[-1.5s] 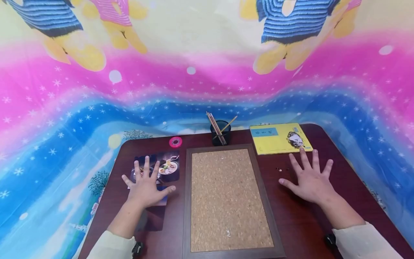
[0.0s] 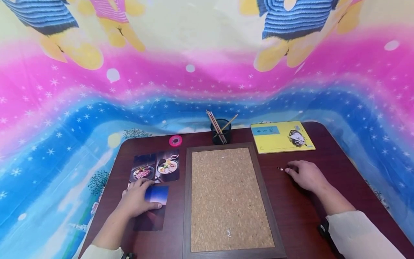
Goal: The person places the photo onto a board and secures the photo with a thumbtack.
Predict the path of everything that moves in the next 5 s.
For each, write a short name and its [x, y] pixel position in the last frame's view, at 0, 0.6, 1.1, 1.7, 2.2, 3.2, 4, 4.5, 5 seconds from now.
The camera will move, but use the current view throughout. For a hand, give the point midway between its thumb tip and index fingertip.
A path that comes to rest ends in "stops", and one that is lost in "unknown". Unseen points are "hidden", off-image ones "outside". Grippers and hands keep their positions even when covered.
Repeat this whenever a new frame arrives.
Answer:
sunset photo: [152, 210] [153, 208] [153, 208] [152, 208] [152, 208] [163, 191] [184, 176] [196, 173] [204, 169]
pale blue thumbtack: [287, 169] [288, 169] [288, 168] [289, 168] [289, 169] [284, 168] [269, 163] [256, 161] [245, 159]
left hand: [160, 193] [158, 203] [157, 206] [156, 205] [156, 205] [165, 189] [188, 176] [199, 172] [207, 169]
right hand: [290, 168] [291, 170] [291, 169] [292, 169] [292, 171] [288, 169] [272, 165] [259, 163] [247, 160]

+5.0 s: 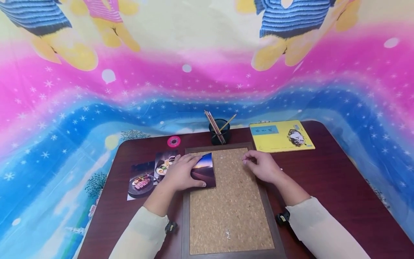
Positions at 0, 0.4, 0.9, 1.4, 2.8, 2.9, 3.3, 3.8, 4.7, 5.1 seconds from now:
pale blue thumbtack: [244, 159] [238, 158] [228, 157] [219, 155] [203, 157] stops
right hand: [245, 161] [240, 160] [230, 158] [221, 156] [205, 158] stops

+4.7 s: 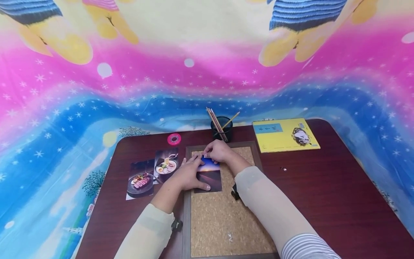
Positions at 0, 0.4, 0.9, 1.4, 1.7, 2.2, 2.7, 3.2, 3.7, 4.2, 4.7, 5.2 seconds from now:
right hand: [207, 156] [207, 156] [207, 156] [213, 154] [226, 153] [247, 158] [266, 163] [280, 166] [289, 168] stops

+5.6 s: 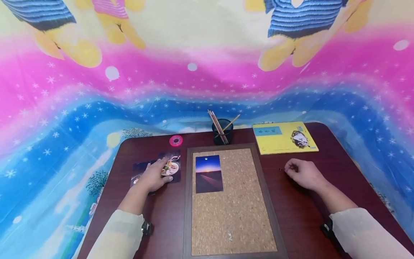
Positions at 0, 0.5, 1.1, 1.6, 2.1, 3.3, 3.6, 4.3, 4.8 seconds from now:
ramen bowl photo: [170, 168] [171, 168] [170, 168] [171, 164] [179, 161] [221, 165] [227, 165] [238, 169] [240, 173]
white thumbtack: [285, 168] [285, 169] [286, 172] [286, 173] [286, 169] [277, 165] [275, 163] [269, 162] [262, 160]
left hand: [171, 168] [172, 167] [172, 166] [173, 162] [182, 159] [224, 163] [231, 164] [242, 169] [245, 175]
right hand: [289, 171] [289, 170] [289, 174] [289, 176] [291, 171] [280, 167] [278, 165] [272, 163] [265, 162]

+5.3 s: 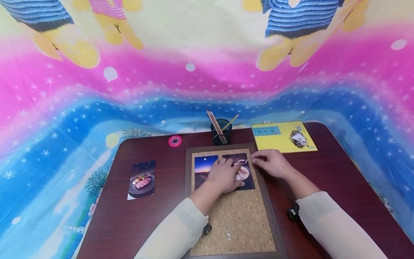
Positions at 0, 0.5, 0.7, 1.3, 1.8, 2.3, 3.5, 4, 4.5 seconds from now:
white thumbtack: [252, 158] [239, 154] [236, 154] stops
right hand: [254, 160] [242, 155] [239, 155] [236, 155] [236, 155] [236, 155] [237, 154] [236, 155] [240, 152]

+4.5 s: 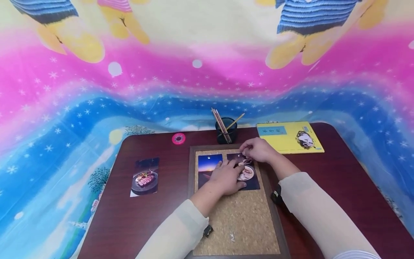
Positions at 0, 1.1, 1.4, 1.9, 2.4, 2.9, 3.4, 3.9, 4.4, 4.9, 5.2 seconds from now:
left hand: [248, 175] [229, 174] [221, 173] [206, 172] [189, 169] [172, 172] [155, 172] [147, 173] [147, 176] [151, 180] [150, 180]
right hand: [245, 152] [277, 163] [281, 165] [288, 169] [290, 171] [288, 171] [289, 171] [291, 173] [293, 176] [291, 176] [290, 176]

